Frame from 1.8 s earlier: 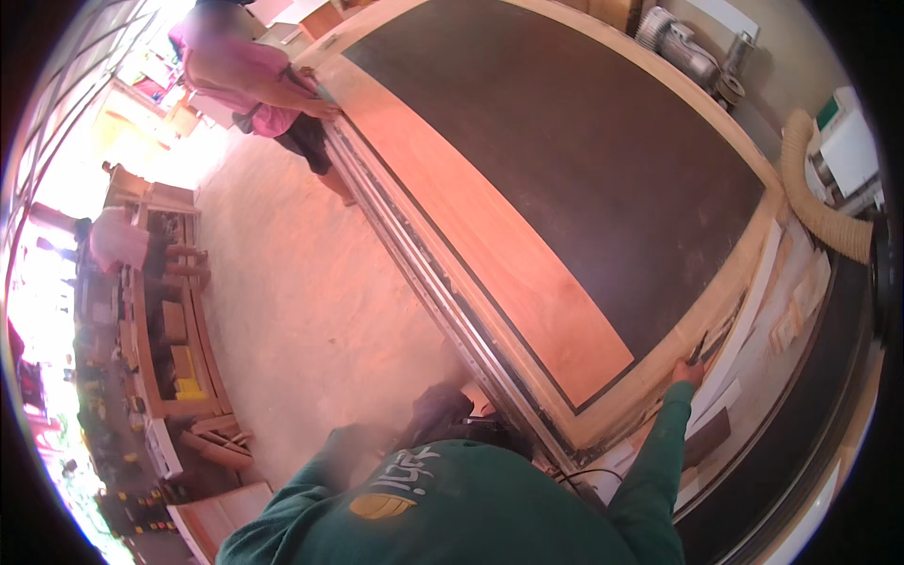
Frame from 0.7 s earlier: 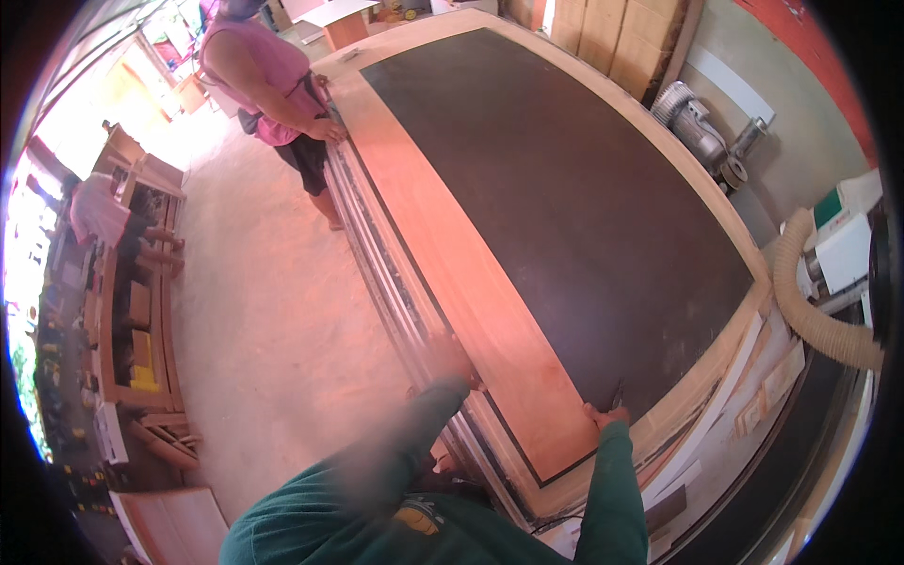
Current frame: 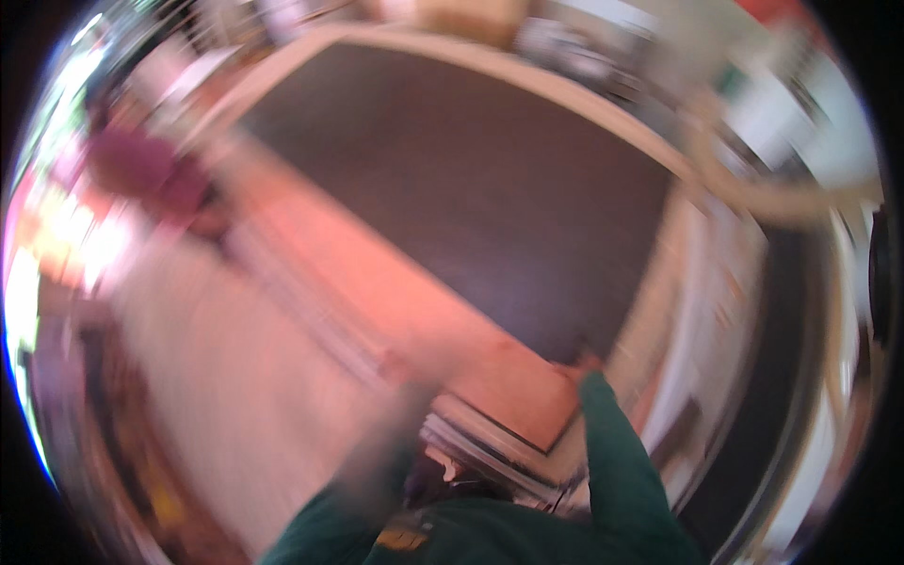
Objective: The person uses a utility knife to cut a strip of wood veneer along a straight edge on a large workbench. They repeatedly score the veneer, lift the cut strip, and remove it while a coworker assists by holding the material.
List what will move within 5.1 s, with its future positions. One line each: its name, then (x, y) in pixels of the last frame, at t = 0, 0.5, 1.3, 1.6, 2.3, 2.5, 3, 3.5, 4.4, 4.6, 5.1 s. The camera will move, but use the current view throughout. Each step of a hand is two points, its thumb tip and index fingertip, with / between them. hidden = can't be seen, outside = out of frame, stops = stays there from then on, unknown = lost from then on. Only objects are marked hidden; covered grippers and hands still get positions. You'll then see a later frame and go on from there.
yellow and black utility knife: (583, 350) (573, 331) (590, 338) (586, 340) (589, 338) (590, 339) (597, 336) (602, 361) (593, 369) stops
long light plywood strip: (379, 285) (387, 297) (367, 274) (359, 268) (375, 266) (383, 286) (400, 296) (408, 314) (386, 289) stops
left hand: (439, 385)/(420, 357) (428, 377)/(428, 354) (450, 384)/(411, 348) (447, 386)/(407, 342) (449, 381)/(401, 345) (444, 379)/(402, 345) (366, 478)/(361, 471) (485, 445)/(488, 419) (490, 441)/(497, 412) (490, 442)/(496, 411) (490, 449)/(496, 414)
right hand: (551, 362)/(578, 342) (542, 355)/(573, 346) (562, 357)/(591, 346) (559, 358)/(589, 349) (561, 355)/(586, 337) (560, 354)/(587, 336) (578, 347)/(593, 346) (583, 368)/(597, 366) stops

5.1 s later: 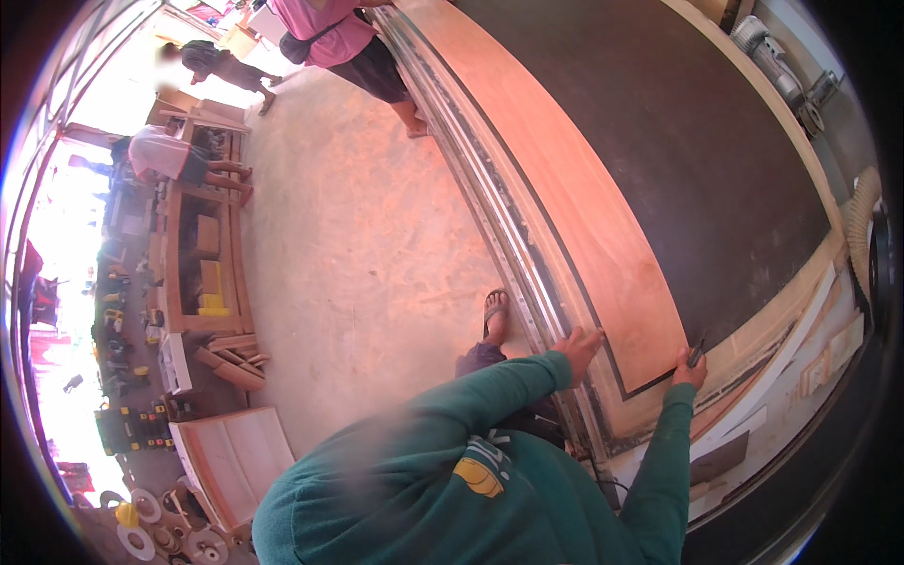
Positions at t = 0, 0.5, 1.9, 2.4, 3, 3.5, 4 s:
yellow and black utility knife: (695, 353) (695, 353) (693, 352) (690, 353) (692, 349) (651, 380) (647, 379)
long light plywood strip: (554, 162) (555, 163) (561, 172) (571, 201) (579, 190) (577, 204) (585, 209)
left hand: (573, 370)/(598, 338) (573, 372)/(596, 338) (586, 377)/(594, 337) (581, 376)/(597, 330) (587, 375)/(593, 333) (593, 366)/(598, 335) (603, 349)/(601, 338)
right hand: (683, 347)/(691, 350) (682, 348)/(690, 352) (680, 347)/(688, 350) (677, 346)/(689, 348) (678, 344)/(689, 351) (624, 392)/(685, 365) (625, 389)/(681, 363)

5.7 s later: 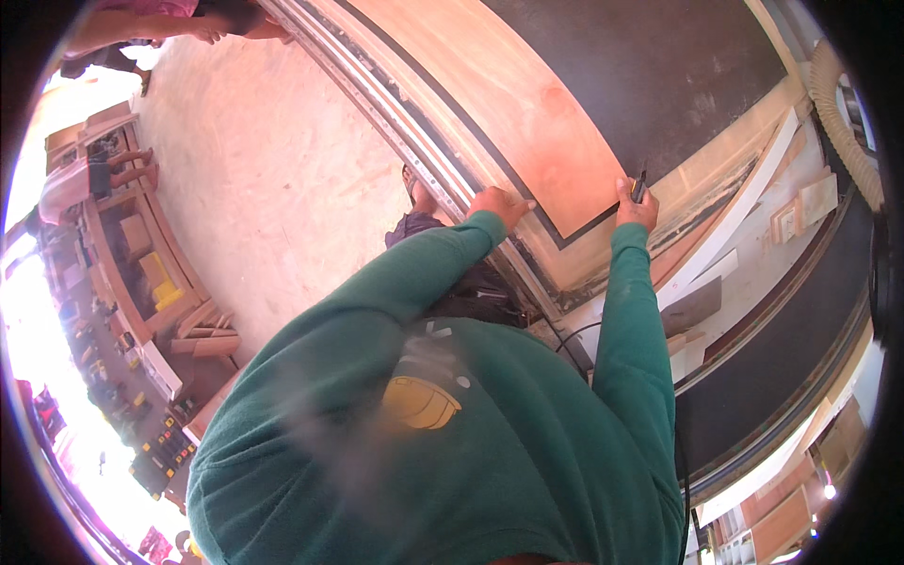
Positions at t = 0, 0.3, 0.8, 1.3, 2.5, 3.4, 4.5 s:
yellow and black utility knife: (638, 188) (638, 184) (637, 183) (663, 189) outside outside outside
long light plywood strip: (466, 49) (459, 43) (426, 7) (407, 43) stops
left hand: (531, 205)/(506, 218) (531, 195)/(507, 210) (535, 195)/(505, 203) (451, 195)/(447, 190) outside outside outside
right hand: (618, 178)/(631, 182) (619, 174)/(632, 178) (620, 177)/(632, 181) (657, 176)/(655, 186) outside outside outside

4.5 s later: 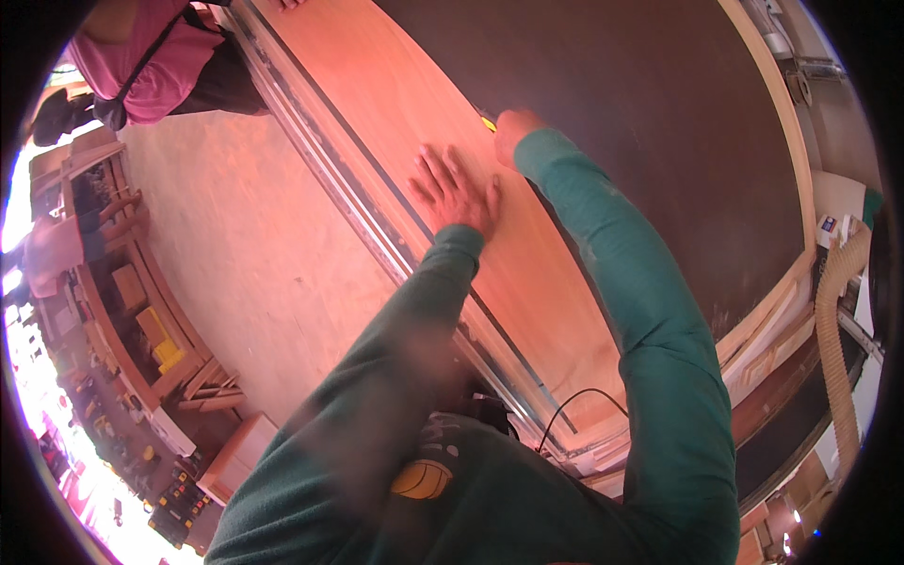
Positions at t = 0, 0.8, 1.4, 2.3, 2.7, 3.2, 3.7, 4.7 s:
yellow and black utility knife: (490, 124) (557, 220) (599, 308) (639, 403) (639, 410) (658, 375) (484, 88) hidden
left hand: (493, 180)/(443, 148) (566, 307)/(547, 279) (565, 304)/(547, 279) (567, 297)/(546, 272) (562, 290)/(542, 266) (564, 298)/(544, 267) (547, 259)/(519, 220) (547, 263)/(518, 223)
right hand: (503, 146)/(505, 140) (568, 245)/(566, 234) (607, 323)/(615, 317) (644, 416)/(649, 410) (645, 424)/(648, 416) (656, 388)/(665, 378) (493, 101)/(505, 101) (441, 69)/(442, 68)

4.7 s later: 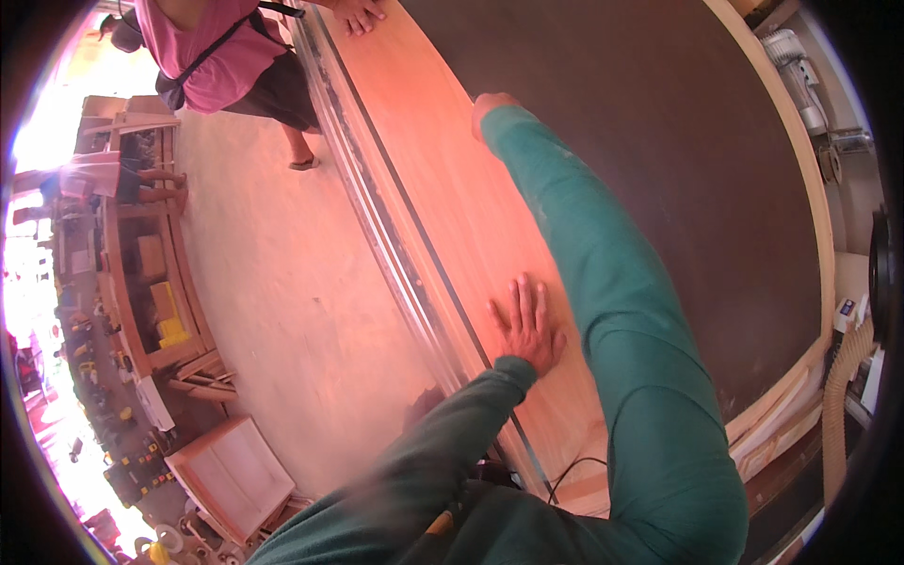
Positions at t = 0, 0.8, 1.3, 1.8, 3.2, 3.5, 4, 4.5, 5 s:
yellow and black utility knife: hidden (606, 391) (610, 404) (618, 441) (676, 477) (682, 441) (677, 439) (687, 424) (542, 160)
left hand: (559, 329)/(537, 285) (555, 310)/(533, 270) (593, 427)/(580, 402) (593, 430)/(586, 409) (594, 430)/(587, 409) (593, 430)/(586, 409) (590, 430)/(584, 409) (593, 437)/(586, 409) (547, 296)/(525, 254)
right hand: (487, 122)/(488, 121) (614, 412)/(619, 403) (613, 426)/(618, 413) (626, 457)/(631, 447) (661, 477)/(662, 476) (670, 437)/(663, 438) (662, 438)/(661, 440) (675, 425)/(675, 421) (539, 171)/(552, 172)

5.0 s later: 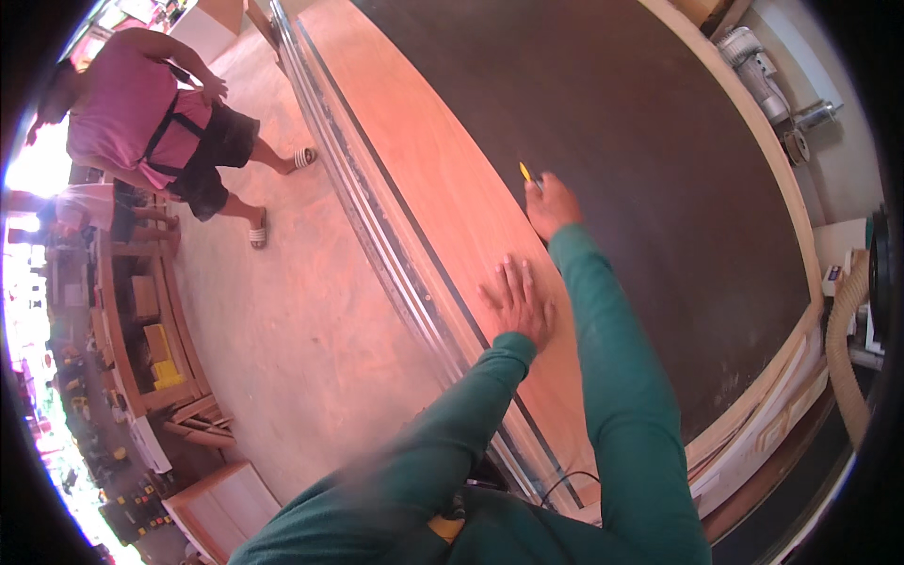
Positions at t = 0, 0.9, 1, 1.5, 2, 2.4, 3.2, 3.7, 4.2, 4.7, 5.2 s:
yellow and black utility knife: (530, 177) (458, 121) (466, 130) (556, 268) (600, 351) (598, 351) (701, 467) (694, 430) (701, 436) (701, 456) (446, 258)
right hand: (529, 185)/(539, 186) (471, 136)/(471, 134) (478, 146)/(479, 143) (567, 289)/(572, 286) (607, 370)/(611, 366) (605, 375)/(605, 366) (690, 478)/(691, 473) (687, 430)/(682, 438) (689, 431)/(691, 441) (685, 454)/(699, 447) (427, 276)/(441, 279)

